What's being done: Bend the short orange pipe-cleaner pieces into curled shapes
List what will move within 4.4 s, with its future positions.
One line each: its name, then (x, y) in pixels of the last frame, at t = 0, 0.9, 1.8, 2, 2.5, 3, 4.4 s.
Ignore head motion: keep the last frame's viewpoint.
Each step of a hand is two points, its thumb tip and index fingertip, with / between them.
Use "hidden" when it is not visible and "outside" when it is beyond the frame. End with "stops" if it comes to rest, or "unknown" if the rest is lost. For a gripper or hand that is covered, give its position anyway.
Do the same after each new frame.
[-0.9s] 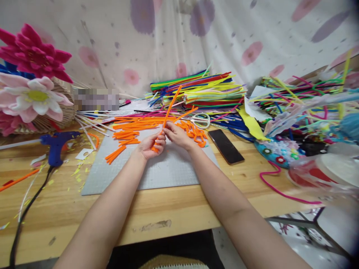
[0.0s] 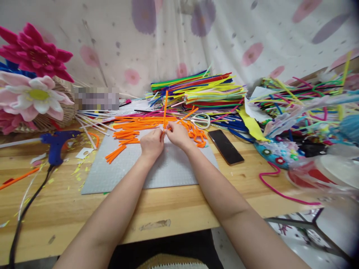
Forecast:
orange pipe-cleaner bundle: (164, 129) (162, 135) (164, 130) (163, 132) (158, 137) (169, 134) (165, 141)
left hand: (165, 134)/(163, 137) (165, 135)/(165, 135) (166, 131)/(166, 132) (165, 128)/(164, 130) (159, 127)/(161, 127) (156, 124)/(158, 121) (163, 135)/(161, 133)
right hand: (165, 130)/(165, 131) (164, 131)/(163, 132) (166, 130)/(169, 133) (164, 132)/(169, 136) (159, 134)/(159, 138) (172, 133)/(173, 134) (163, 136)/(163, 138)

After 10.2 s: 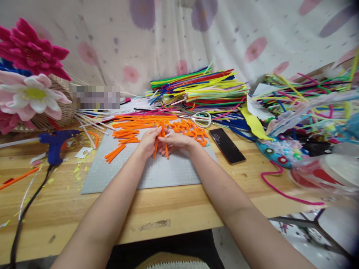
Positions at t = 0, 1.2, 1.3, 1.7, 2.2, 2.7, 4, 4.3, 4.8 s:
orange pipe-cleaner bundle: (162, 135) (168, 133) (168, 133) (168, 133) (168, 134) (167, 133) (167, 130) (166, 130) (166, 127)
left hand: (164, 127)/(166, 128) (171, 135)/(171, 138) (170, 135)/(171, 137) (171, 136)/(170, 141) (170, 139)/(171, 139) (169, 136)/(170, 138) (167, 139)/(164, 139) (161, 135)/(156, 132) (165, 131)/(163, 128)
right hand: (158, 139)/(160, 146) (166, 131)/(168, 133) (166, 131)/(168, 133) (166, 131)/(168, 134) (167, 133)/(165, 135) (162, 132)/(167, 135) (164, 132)/(169, 134) (162, 132)/(167, 133) (163, 123)/(169, 129)

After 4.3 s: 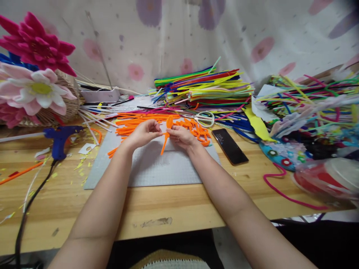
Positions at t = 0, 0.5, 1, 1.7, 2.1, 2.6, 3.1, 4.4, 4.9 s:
orange pipe-cleaner bundle: (169, 129) (169, 125) (169, 125) (168, 125) (166, 126) (168, 125) (174, 122) (163, 125) (166, 127)
left hand: (165, 134)/(159, 130) (168, 129)/(166, 127) (166, 125)/(167, 129) (163, 127)/(160, 129) (165, 125)/(160, 129) (168, 127)/(167, 128) (154, 123)/(152, 122) (167, 132)/(165, 134) (170, 136)/(166, 135)
right hand: (166, 130)/(170, 132) (167, 121)/(172, 127) (166, 122)/(169, 126) (163, 127)/(169, 130) (162, 124)/(170, 129) (167, 116)/(172, 126) (169, 121)/(174, 124) (166, 131)/(170, 134) (166, 131)/(168, 132)

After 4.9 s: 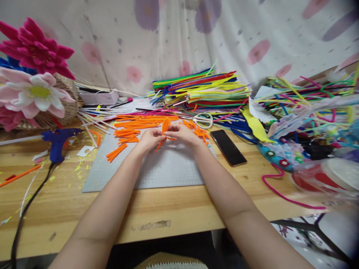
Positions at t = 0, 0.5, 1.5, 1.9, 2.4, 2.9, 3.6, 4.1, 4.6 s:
orange pipe-cleaner bundle: (165, 129) (169, 132) (169, 136) (169, 136) (172, 128) (173, 127) (172, 129) stops
left hand: (168, 138)/(165, 137) (170, 143)/(164, 127) (168, 142)/(168, 140) (167, 141)/(169, 138) (170, 132)/(168, 126) (168, 133)/(167, 132) (170, 143)/(170, 141) (168, 139)/(168, 138) (167, 135)/(166, 133)
right hand: (165, 133)/(166, 134) (166, 134)/(172, 137) (166, 137)/(168, 139) (167, 135)/(169, 136) (169, 128)/(172, 128) (168, 128)/(172, 129) (166, 131)/(171, 132) stops

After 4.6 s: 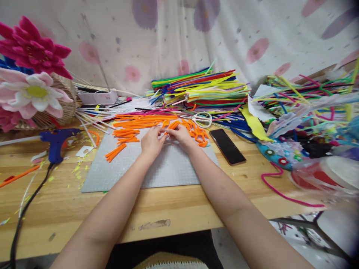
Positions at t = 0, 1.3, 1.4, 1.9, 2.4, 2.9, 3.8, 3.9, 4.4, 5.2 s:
left hand: (166, 135)/(165, 132) (166, 136)/(166, 134) (167, 136)/(167, 135) (166, 137)/(170, 137) (168, 133)/(166, 129) (169, 137)/(170, 137) (168, 137)/(171, 137) (168, 137)/(171, 137) (172, 136)/(173, 135) (166, 136)/(166, 137)

